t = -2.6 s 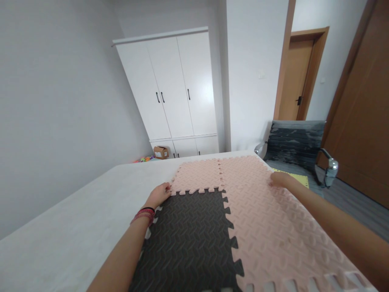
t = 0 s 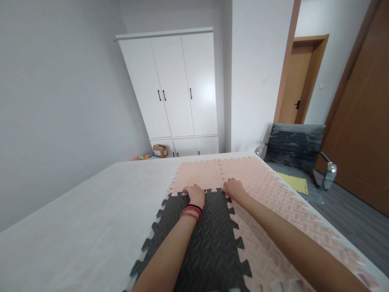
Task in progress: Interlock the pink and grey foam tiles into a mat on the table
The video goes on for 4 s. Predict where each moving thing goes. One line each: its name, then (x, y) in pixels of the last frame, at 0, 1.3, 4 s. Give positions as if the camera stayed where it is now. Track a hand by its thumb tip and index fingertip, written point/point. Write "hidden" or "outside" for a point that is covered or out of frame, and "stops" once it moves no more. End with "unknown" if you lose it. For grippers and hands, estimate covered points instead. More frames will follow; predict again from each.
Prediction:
left hand: (203, 193)/(198, 189) (183, 194)/(178, 190) (208, 185)/(194, 189)
right hand: (223, 189)/(226, 187) (212, 189)/(220, 184) (220, 167)/(219, 164)

